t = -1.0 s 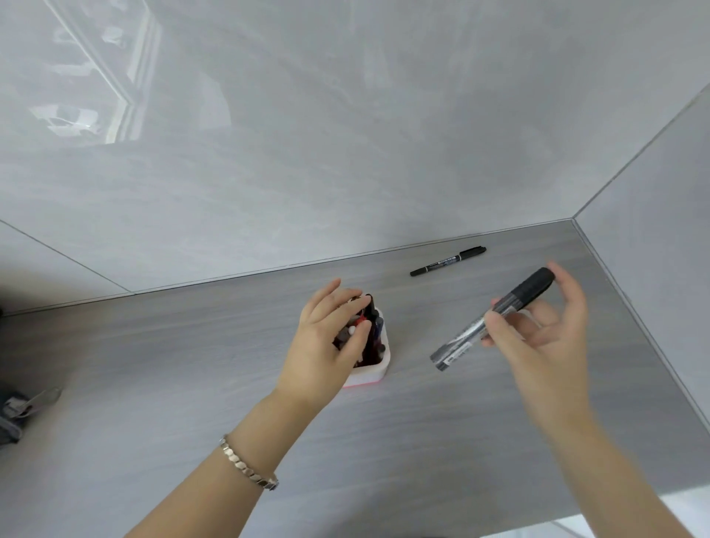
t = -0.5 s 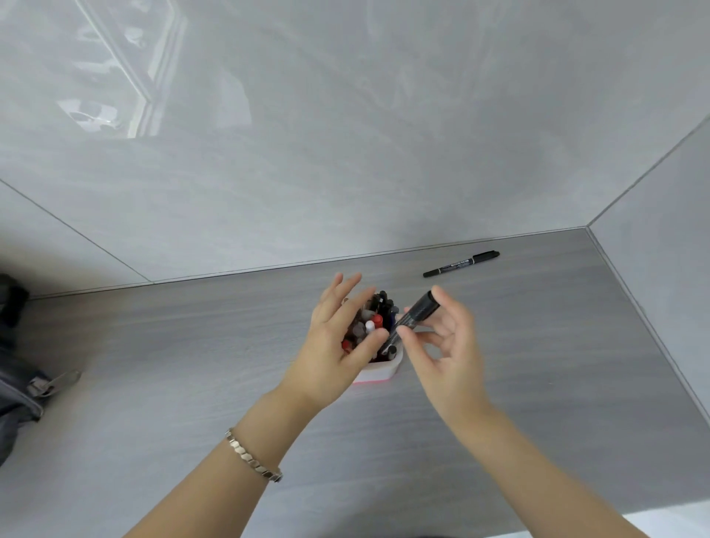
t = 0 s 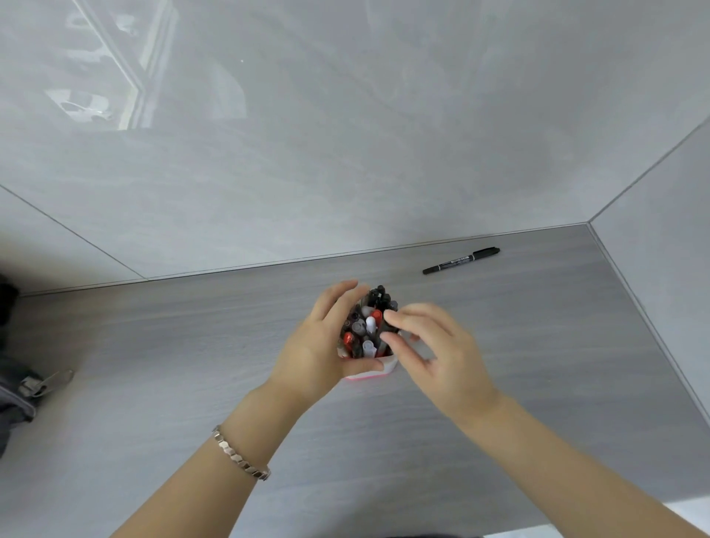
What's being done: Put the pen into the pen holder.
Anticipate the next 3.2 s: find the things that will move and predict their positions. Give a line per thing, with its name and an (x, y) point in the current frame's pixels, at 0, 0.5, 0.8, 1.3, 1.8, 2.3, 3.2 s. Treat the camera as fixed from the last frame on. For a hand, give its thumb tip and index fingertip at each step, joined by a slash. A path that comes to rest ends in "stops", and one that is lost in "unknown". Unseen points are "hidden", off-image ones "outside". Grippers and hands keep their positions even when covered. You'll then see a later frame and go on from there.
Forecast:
thin black marker pen: (461, 261) (461, 261) (461, 261) (459, 262) (466, 328) (394, 338) hidden
white and pink pen holder with pens: (369, 345) (369, 345) (369, 345) (369, 345) (369, 345) (373, 340) (185, 295)
left hand: (391, 368)/(374, 287) (400, 368)/(385, 283) (398, 368)/(388, 286) (393, 354)/(383, 289) (387, 352)/(382, 285) (388, 378)/(345, 285) (180, 319)/(174, 262)
right hand: (387, 325)/(386, 310) (384, 322)/(388, 319) (391, 319)/(391, 324) (485, 271)/(489, 262) (467, 327)/(472, 323) (396, 345)/(398, 323) (354, 342)/(346, 334)

